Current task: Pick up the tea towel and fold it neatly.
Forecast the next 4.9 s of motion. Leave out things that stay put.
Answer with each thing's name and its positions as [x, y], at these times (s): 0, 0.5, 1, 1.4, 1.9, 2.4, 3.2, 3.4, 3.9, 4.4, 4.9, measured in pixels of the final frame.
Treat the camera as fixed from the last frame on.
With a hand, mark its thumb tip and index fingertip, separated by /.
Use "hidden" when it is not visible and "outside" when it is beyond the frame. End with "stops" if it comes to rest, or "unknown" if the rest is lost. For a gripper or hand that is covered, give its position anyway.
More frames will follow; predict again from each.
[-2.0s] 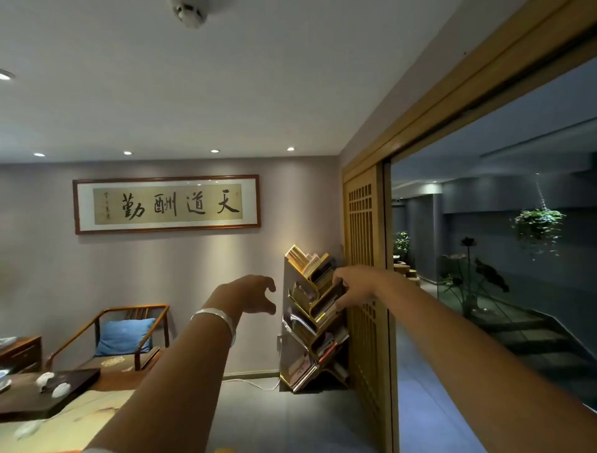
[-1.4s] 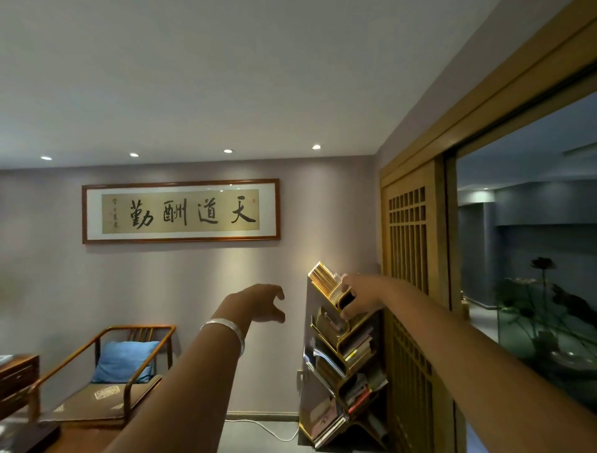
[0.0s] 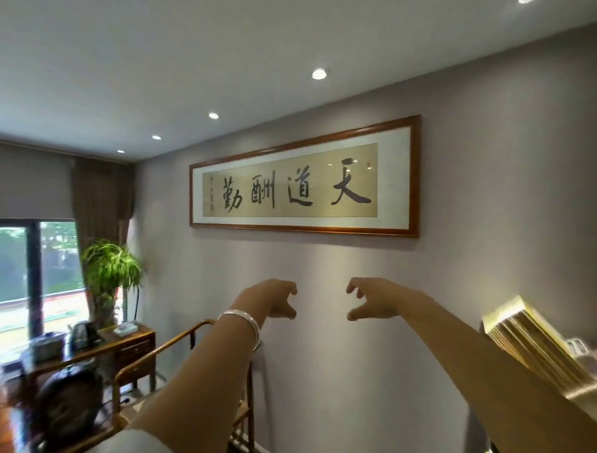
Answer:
left hand: [293, 314]/[294, 291] [192, 306]/[189, 289] [123, 285]/[118, 273] [67, 293]/[59, 282] [4, 294]/outside outside outside outside outside outside outside
right hand: [346, 318]/[347, 292] [245, 301]/[246, 283] [161, 276]/[160, 263] [118, 279]/[113, 267] [47, 285]/[36, 276] outside outside outside outside outside outside

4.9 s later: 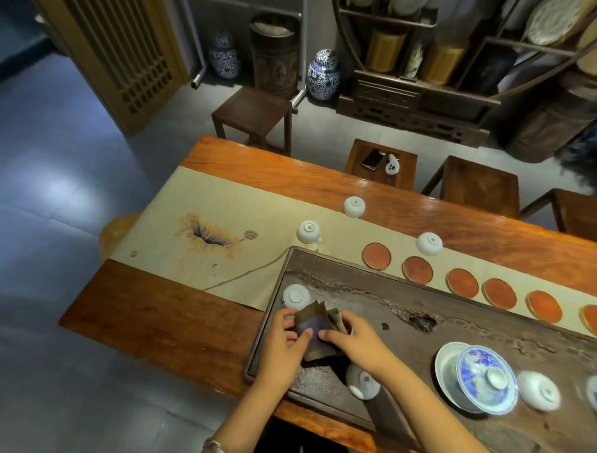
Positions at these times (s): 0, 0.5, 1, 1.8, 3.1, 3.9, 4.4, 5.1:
brown and grey tea towel: [318, 331] [319, 355] [356, 332] [351, 352] [449, 295] [520, 291] [512, 311] [496, 327]
small white teacup: [296, 297] [296, 297] [296, 297] [299, 296] [375, 314] [428, 311] [436, 317] hidden
left hand: [309, 331]/[298, 311] [304, 348]/[300, 335] [304, 319]/[277, 285] [308, 315]/[289, 285] [389, 342]/[380, 286] [445, 344]/[433, 284] [453, 344]/[442, 291] [446, 325]/[482, 283]
right hand: [320, 334]/[329, 334] [320, 361]/[317, 354] [355, 343]/[349, 332] [350, 361]/[344, 349] [438, 298]/[444, 286] [483, 302]/[503, 277] [479, 323]/[475, 283] [514, 314]/[467, 286]

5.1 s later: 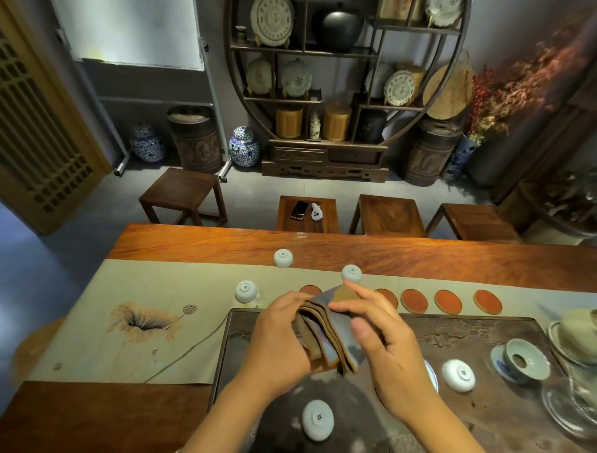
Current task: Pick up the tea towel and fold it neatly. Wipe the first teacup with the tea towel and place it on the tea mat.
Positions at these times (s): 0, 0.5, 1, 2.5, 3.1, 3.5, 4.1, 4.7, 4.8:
brown and grey tea towel: [330, 331] [337, 342] [349, 351] [348, 362] [356, 320] [352, 334] [361, 340] [366, 350] [379, 344]
small white teacup: hidden hidden [311, 342] [308, 341] [318, 339] [319, 356] [324, 366] [330, 369] [339, 372]
left hand: [335, 341]/[339, 302] [338, 341]/[341, 299] [339, 361]/[339, 309] [335, 373]/[333, 310] [342, 366]/[322, 311] [335, 371]/[338, 335] [342, 382]/[345, 350] [346, 389]/[350, 356] [358, 395]/[359, 353]
right hand: [349, 318]/[329, 307] [342, 317]/[328, 323] [346, 320]/[323, 335] [351, 332]/[321, 332] [351, 326]/[338, 305] [346, 344]/[327, 322] [361, 347]/[338, 331] [389, 366]/[344, 344] [395, 348]/[362, 332]

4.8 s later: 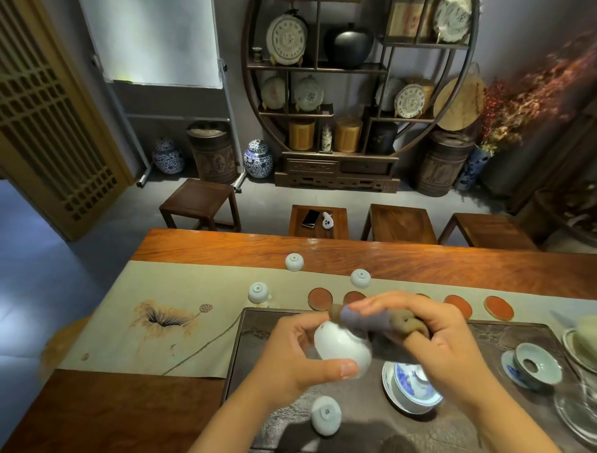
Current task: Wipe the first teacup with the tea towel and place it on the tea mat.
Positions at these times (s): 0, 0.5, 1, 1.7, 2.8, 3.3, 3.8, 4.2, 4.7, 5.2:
brown and grey tea towel: [378, 323] [367, 326] [362, 330] [356, 328] [339, 358] [363, 334] [372, 352] [331, 341] [372, 339] [364, 352]
small white teacup: [341, 348] [332, 330] [337, 342] [334, 349] [311, 336] [329, 333] [320, 338] [327, 334] [337, 328] [326, 328]
left hand: [358, 368]/[359, 332] [355, 350]/[347, 311] [362, 359]/[352, 324] [356, 369]/[343, 314] [330, 365]/[325, 318] [352, 361]/[335, 309] [341, 362]/[325, 318] [337, 357]/[338, 324] [356, 350]/[340, 306] [343, 335]/[336, 316]
right hand: [393, 329]/[361, 311] [379, 336]/[348, 313] [381, 343]/[341, 321] [369, 336]/[338, 314] [359, 375]/[330, 363] [369, 344]/[345, 303] [387, 357]/[352, 317] [355, 369]/[320, 351] [376, 334]/[351, 312] [363, 346]/[344, 325]

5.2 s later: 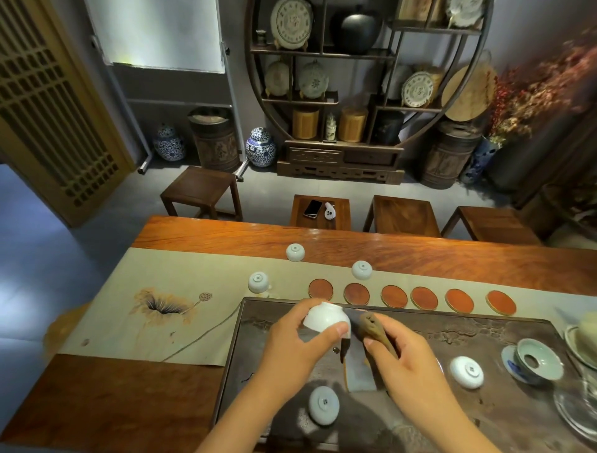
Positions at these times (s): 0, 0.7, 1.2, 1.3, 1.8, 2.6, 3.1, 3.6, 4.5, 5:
brown and grey tea towel: [365, 346] [365, 339] [381, 319] [380, 318] [371, 316] [365, 322] [368, 325] [368, 319] [367, 317] [360, 319]
small white teacup: [326, 320] [330, 321] [351, 326] [350, 323] [342, 329] [337, 331] [341, 340] [352, 340] [347, 335] [329, 305]
left hand: [344, 328]/[337, 309] [314, 302]/[329, 310] [347, 321]/[366, 334] [360, 336]/[347, 304] [326, 316]/[335, 310] [321, 318]/[323, 325] [328, 318]/[332, 321] [340, 326]/[335, 327] [332, 315]/[329, 325] [312, 296]/[309, 304]
right hand: [364, 340]/[345, 318] [352, 342]/[344, 308] [369, 325]/[354, 302] [373, 326]/[357, 299] [355, 322]/[351, 298] [353, 326]/[349, 301] [351, 327]/[348, 310] [367, 333]/[348, 302] [356, 322]/[348, 311] [355, 309]/[355, 319]

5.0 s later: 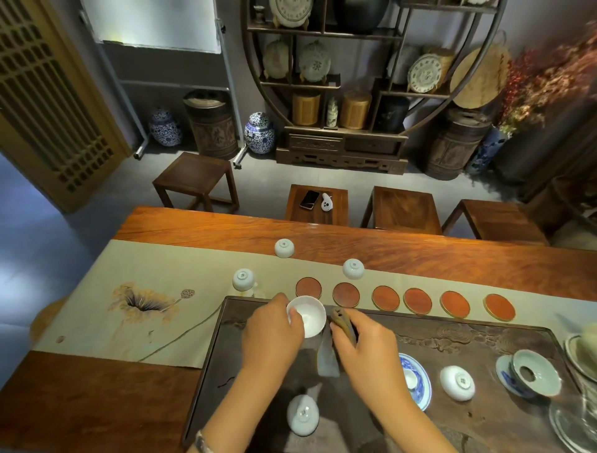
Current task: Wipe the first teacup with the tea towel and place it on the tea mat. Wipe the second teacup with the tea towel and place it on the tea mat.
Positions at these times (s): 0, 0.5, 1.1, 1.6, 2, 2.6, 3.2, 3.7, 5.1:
brown and grey tea towel: [338, 334] [358, 328] [348, 324] [342, 319] [329, 319] [311, 323] [300, 313] [293, 303] [306, 303]
small white teacup: [306, 316] [303, 278] [309, 284] stops
small white teacup: [243, 279] [243, 279] [243, 279] [243, 279] [243, 279] [242, 278] [242, 278] [243, 272] [286, 307]
left hand: [290, 303]/[286, 312] [294, 278]/[291, 282] [305, 285]/[296, 287] [303, 284]/[294, 281] [249, 272]/[243, 261] [249, 289]/[237, 268] [248, 291]/[242, 269] [248, 285]/[242, 261] [303, 325]/[308, 289]
right hand: [333, 322]/[332, 334] [355, 318]/[349, 307] [344, 324]/[340, 305] [341, 318]/[331, 303] [318, 310]/[322, 303] [309, 327]/[302, 310] [292, 298]/[300, 305] [296, 308]/[284, 281] [312, 322]/[294, 291]

